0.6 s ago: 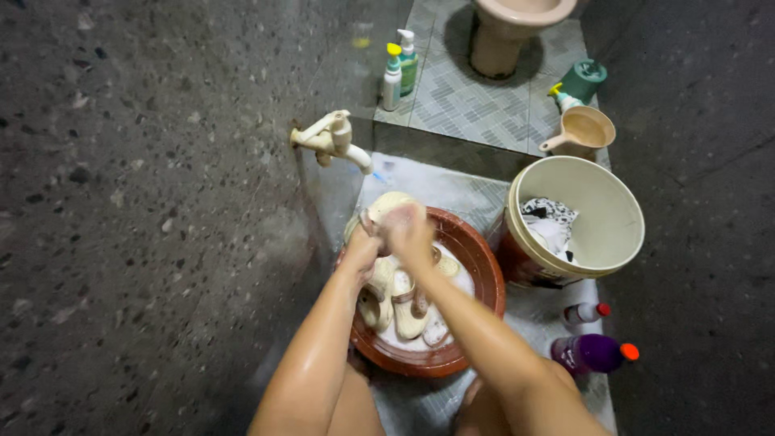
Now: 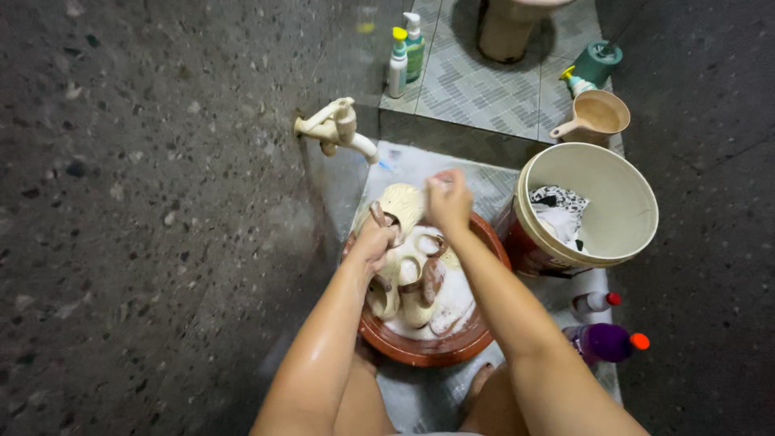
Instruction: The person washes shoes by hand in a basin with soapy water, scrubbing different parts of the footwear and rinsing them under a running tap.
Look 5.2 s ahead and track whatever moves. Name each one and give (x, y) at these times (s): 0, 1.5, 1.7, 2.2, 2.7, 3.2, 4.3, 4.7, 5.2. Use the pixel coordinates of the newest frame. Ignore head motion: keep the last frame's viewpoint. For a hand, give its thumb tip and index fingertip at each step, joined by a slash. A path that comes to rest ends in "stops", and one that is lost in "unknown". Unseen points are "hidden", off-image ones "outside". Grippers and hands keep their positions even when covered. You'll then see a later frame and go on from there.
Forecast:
cream clog with brown strap: (395, 210) (398, 209) (413, 214) (449, 214) (434, 203) (411, 218) (402, 209) (403, 202) (406, 208)
small scrub brush: (437, 189) (442, 222) (438, 231) (452, 210) (470, 186) (426, 202) (420, 204) (422, 205) (439, 182)
left hand: (398, 232)/(399, 215) (387, 230)/(394, 214) (389, 220)/(408, 206) (446, 248)/(449, 236) (439, 236)/(431, 213) (430, 247)/(426, 229) (417, 242)/(411, 235) (417, 239)/(411, 224) (414, 239)/(410, 230)
right hand: (423, 188)/(430, 184) (451, 199)/(449, 200) (445, 207)/(437, 191) (471, 200)/(455, 193) (478, 184)/(491, 160) (419, 196)/(434, 187) (429, 177)/(439, 177) (432, 184)/(439, 183) (443, 160)/(448, 158)

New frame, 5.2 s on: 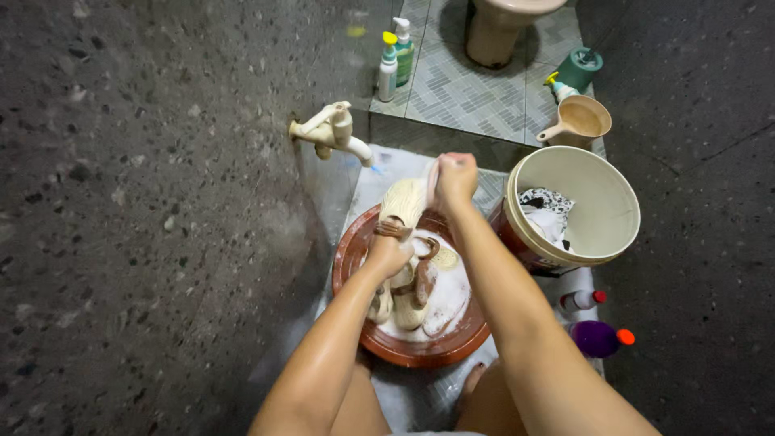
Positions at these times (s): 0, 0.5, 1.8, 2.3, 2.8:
cream clog with brown strap: (401, 208) (407, 206) (410, 217) (378, 217) (384, 213)
small scrub brush: (434, 183) (445, 164) (426, 228) (392, 222) hidden
left hand: (408, 240)/(404, 231) (403, 237)/(408, 216) (417, 227)/(418, 224) (383, 207)/(385, 205) (387, 207)/(394, 211)
right hand: (438, 161)/(442, 159) (451, 141)/(453, 140) (438, 227)/(450, 231) (402, 213)/(413, 224) (404, 210)/(410, 218)

